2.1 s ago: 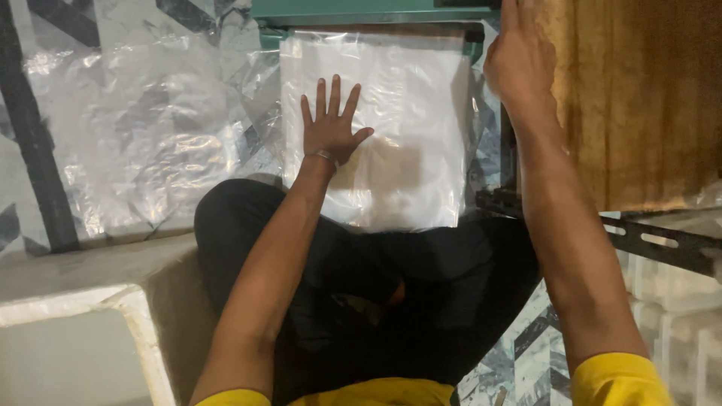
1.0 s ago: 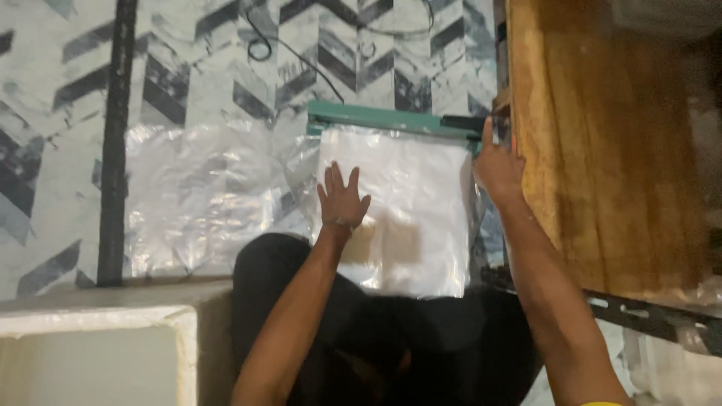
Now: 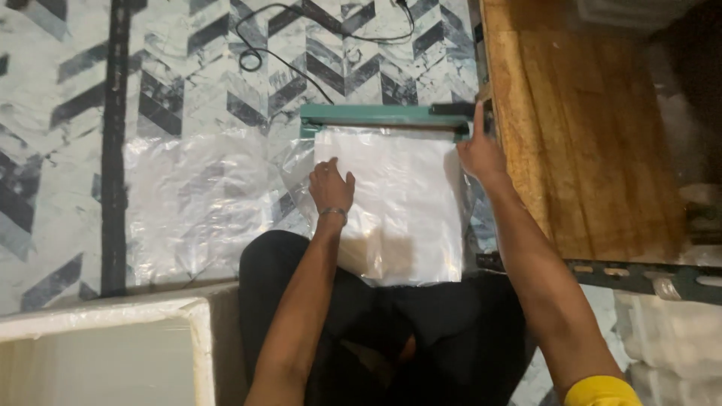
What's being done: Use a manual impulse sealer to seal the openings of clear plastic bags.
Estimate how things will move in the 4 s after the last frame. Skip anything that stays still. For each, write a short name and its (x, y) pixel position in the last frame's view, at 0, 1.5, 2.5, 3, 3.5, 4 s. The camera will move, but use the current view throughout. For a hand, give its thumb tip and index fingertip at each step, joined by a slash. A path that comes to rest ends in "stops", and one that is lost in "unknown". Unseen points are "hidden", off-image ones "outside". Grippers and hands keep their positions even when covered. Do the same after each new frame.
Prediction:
green impulse sealer arm with black handle: (393, 113) (386, 94) stops
clear plastic bag: (387, 205) (263, 164) (185, 187) stops
left hand: (349, 176)/(335, 158) (210, 91)/(207, 86) (124, 179)/(112, 185) (274, 147)/(281, 146) (365, 180)/(357, 154) (352, 168)/(345, 143)
right hand: (460, 150)/(480, 109) (337, 170)/(339, 155) (245, 180)/(256, 177) (414, 190)/(443, 172) (425, 189)/(442, 171) (422, 189)/(440, 168)

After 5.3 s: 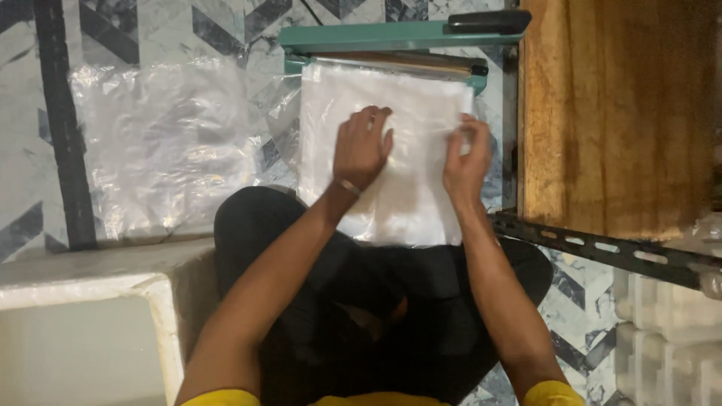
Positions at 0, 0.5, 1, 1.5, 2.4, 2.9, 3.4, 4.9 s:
green impulse sealer arm with black handle: (404, 32) (404, 32) (404, 32) (404, 32) (404, 42) (395, 51) (390, 59) (404, 43)
left hand: (387, 137)/(384, 112) (390, 161)/(379, 117) (376, 147)/(364, 111) (391, 169)/(383, 127) (389, 165)/(382, 121) (387, 166)/(379, 123) (382, 169)/(375, 127) (368, 162)/(355, 132)
right hand: (451, 132)/(454, 126) (409, 158)/(431, 125) (399, 171)/(425, 136) (399, 174)/(425, 140) (510, 75)/(535, 33) (497, 97)/(497, 42) (481, 102)/(488, 51) (433, 157)/(456, 137)

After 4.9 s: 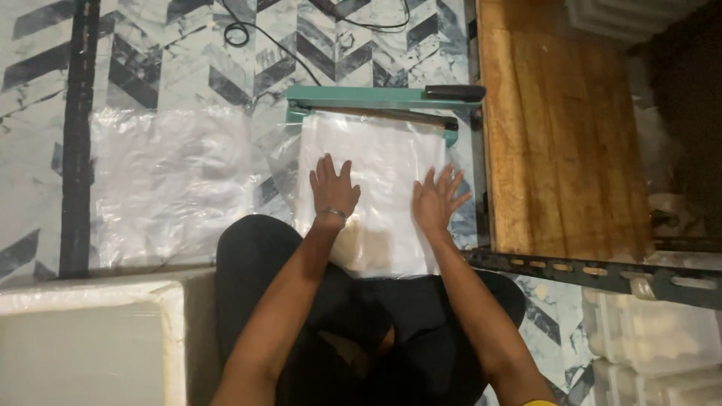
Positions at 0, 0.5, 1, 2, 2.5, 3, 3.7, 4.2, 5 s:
clear plastic bag: (372, 192) (370, 183) (374, 184) (172, 140) (179, 166) (178, 177) stops
left hand: (358, 188)/(346, 161) (362, 181)/(349, 154) (344, 170)/(339, 142) (114, 157)/(110, 123) (129, 209)/(123, 167) (134, 196)/(132, 145) (364, 204)/(368, 174) (356, 173)/(347, 143) (375, 176)/(375, 151)
right hand: (415, 184)/(435, 168) (419, 186)/(427, 162) (442, 198)/(459, 184) (232, 156)/(230, 126) (234, 164)/(229, 134) (315, 160)/(314, 137) (420, 200)/(434, 189) (429, 169)/(439, 154) (450, 166)/(456, 169)

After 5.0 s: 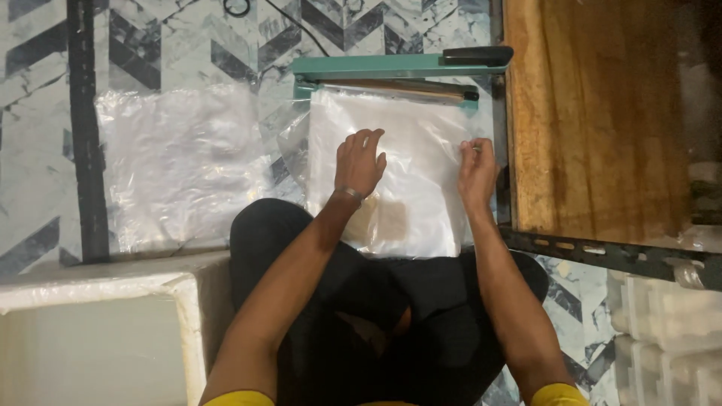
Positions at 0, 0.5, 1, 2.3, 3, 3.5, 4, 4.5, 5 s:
green impulse sealer arm with black handle: (402, 63) (402, 63) (402, 63) (402, 63) (402, 63) (402, 63) (403, 67) (393, 76) (391, 79)
left hand: (383, 159)/(382, 132) (426, 172)/(417, 152) (421, 185)/(421, 182) (464, 143)/(462, 138) (389, 161)/(373, 126) (390, 164)/(373, 124) (388, 163)/(371, 125) (386, 164)/(368, 124) (376, 163)/(363, 131)
right hand: (464, 146)/(470, 149) (433, 172)/(439, 166) (430, 183)/(472, 148) (481, 179)/(468, 165) (453, 145)/(464, 138) (425, 154)/(438, 125) (517, 85)/(534, 56) (486, 120)/(485, 73) (492, 113)/(475, 76)

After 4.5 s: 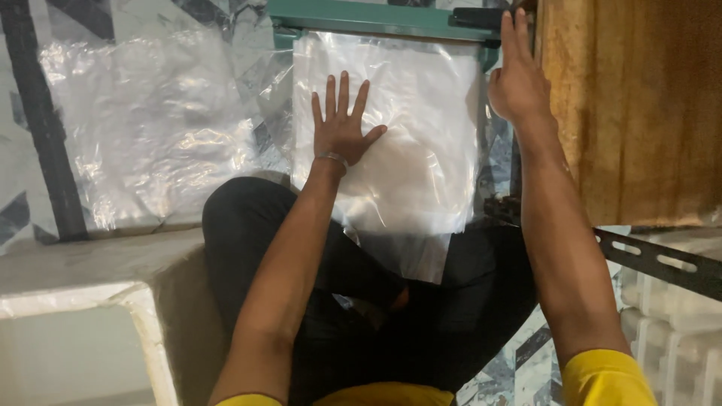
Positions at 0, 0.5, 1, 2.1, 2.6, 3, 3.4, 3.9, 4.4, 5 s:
green impulse sealer arm with black handle: (395, 18) (392, 23) (393, 21) (408, 12) stops
clear plastic bag: (386, 133) (386, 133) (386, 133) (379, 136) (403, 130) (364, 91) (156, 146) (167, 140) (157, 139) (157, 139)
clear plastic bag: (394, 203) (394, 203) (394, 203) (394, 203) (394, 203) (394, 203) (394, 203) (394, 203) (394, 203) (397, 178)
left hand: (384, 129)/(364, 81) (373, 128)/(358, 89) (336, 112)/(310, 85) (331, 98)/(310, 76) (346, 80)/(325, 66) (281, 23)/(254, 4) (74, 122)/(34, 103) (156, 154)/(123, 113) (170, 160)/(141, 97) (375, 181)/(373, 140)
right hand: (505, 76)/(509, 15) (512, 68)/(496, 18) (509, 65)/(494, 20) (441, 147)/(448, 120) (489, 122)/(470, 78) (459, 42)/outside (233, 117)/(214, 86) (249, 169)/(236, 138) (350, 153)/(348, 129) (429, 212)/(445, 172)

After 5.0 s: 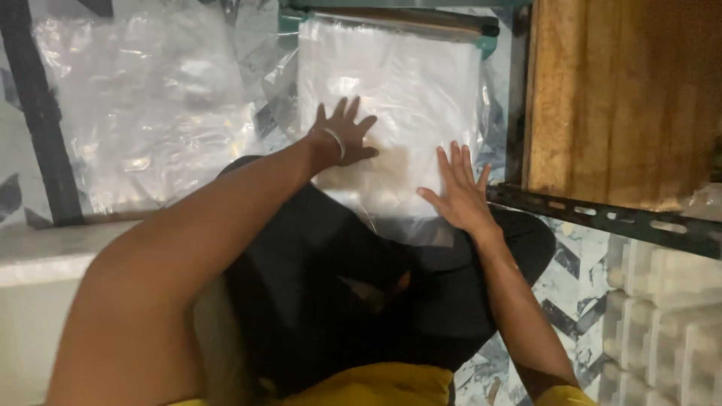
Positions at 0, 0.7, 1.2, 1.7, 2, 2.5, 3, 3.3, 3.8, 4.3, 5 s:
green impulse sealer arm with black handle: outside outside outside outside (418, 8) (410, 13) (408, 14) (411, 14) (418, 11) outside outside
clear plastic bag: (393, 152) (395, 124) (399, 120) (396, 120) (396, 120) (396, 120) (396, 120) (396, 120) (400, 121) (397, 123) (367, 120)
left hand: (372, 154)/(370, 116) (376, 115)/(363, 71) (376, 100)/(366, 58) (375, 100)/(363, 57) (374, 101)/(363, 57) (371, 101)/(361, 57) (354, 110)/(343, 72) (345, 96)/(328, 66) (334, 87)/(318, 57) (364, 82)/(362, 70) (306, 97)/(294, 45)
right hand: (424, 185)/(439, 147) (431, 132)/(457, 97) (433, 122)/(467, 88) (499, 71)/(537, 32) (520, 42)/outside (504, 64)/(509, 4) (509, 66)/(503, 11) (514, 63)/(505, 14) (511, 50)/(512, 20) (422, 145)/(446, 114) (388, 177)/(417, 146)

